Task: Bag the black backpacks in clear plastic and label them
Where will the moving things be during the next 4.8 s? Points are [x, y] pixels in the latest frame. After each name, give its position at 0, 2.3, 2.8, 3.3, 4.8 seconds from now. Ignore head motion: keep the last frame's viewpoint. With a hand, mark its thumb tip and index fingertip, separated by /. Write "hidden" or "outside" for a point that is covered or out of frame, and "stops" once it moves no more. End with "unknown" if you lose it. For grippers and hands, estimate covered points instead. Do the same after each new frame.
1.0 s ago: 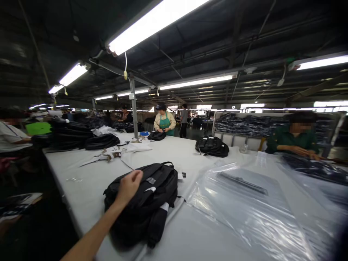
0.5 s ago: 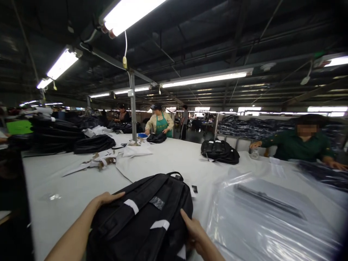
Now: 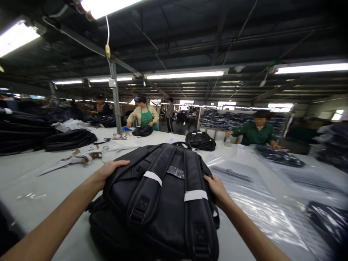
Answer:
black backpack with hang tag: [160, 194] [253, 224] [246, 248] [252, 252] [247, 256]
right hand: [204, 177]/[200, 177] [248, 212]/[248, 211] [272, 223]/[270, 220] [278, 224]/[266, 211] [278, 246]/[281, 250]

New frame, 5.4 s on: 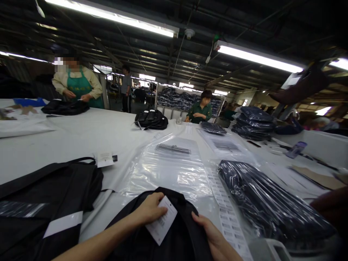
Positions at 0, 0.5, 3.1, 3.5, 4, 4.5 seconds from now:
black backpack with hang tag: [166, 238] [160, 234] hidden [166, 193] stops
clear plastic bag: [169, 168] [169, 168] [169, 173] [170, 173] [170, 176] [169, 176]
left hand: [164, 212]/[166, 208] [170, 220]/[173, 216] unknown
right hand: [191, 212]/[184, 214] [192, 209]/[183, 211] [179, 185]/[178, 186] [181, 176]/[180, 183] [183, 180]/[181, 184] [182, 176]/[182, 181]

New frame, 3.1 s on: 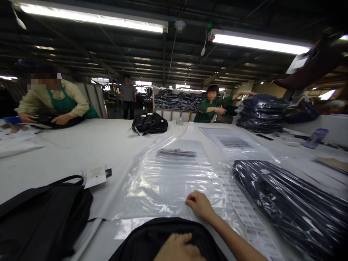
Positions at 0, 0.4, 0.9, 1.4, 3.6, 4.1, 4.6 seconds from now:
right hand: [188, 200]/[187, 200] [189, 186]/[189, 196] [192, 192]/[190, 197] [190, 187]/[191, 194] [217, 217]/[219, 213] [204, 217]/[199, 200] [207, 166]/[205, 170]

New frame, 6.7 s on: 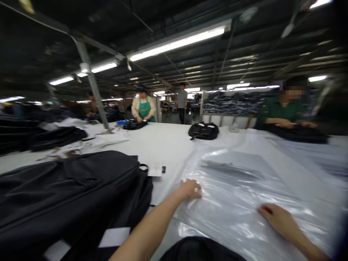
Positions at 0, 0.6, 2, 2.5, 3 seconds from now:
clear plastic bag: [228, 203] [224, 203] [197, 175] [238, 210] [236, 213]
left hand: [206, 196]/[203, 188] [201, 170]/[200, 175] [187, 170]/[188, 165] [192, 178]/[189, 180] [181, 214]/[180, 214]

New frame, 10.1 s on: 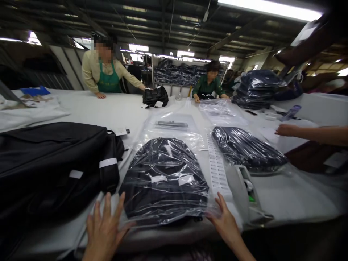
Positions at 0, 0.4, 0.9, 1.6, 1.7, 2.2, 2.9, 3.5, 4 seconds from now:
black backpack with hang tag: [165, 180] [163, 167] [159, 172] [159, 172] [159, 172] [159, 172] [160, 171] [159, 177] [159, 177]
clear plastic bag: [165, 184] [163, 170] [157, 180] [157, 183] [156, 181] [159, 180] [162, 181] [159, 185] [157, 189]
small white barcode sticker: hidden hidden [220, 187] [201, 193] [197, 190] hidden hidden hidden hidden
left hand: [128, 217]/[123, 197] [123, 205]/[123, 196] unknown
right hand: [207, 213]/[218, 194] [201, 188]/[205, 181] [221, 196]/[218, 188] [201, 193]/[203, 192] [204, 194]/[201, 197] [223, 218]/[217, 210] [172, 198]/[172, 186] [200, 215]/[191, 208] [205, 217]/[210, 203]

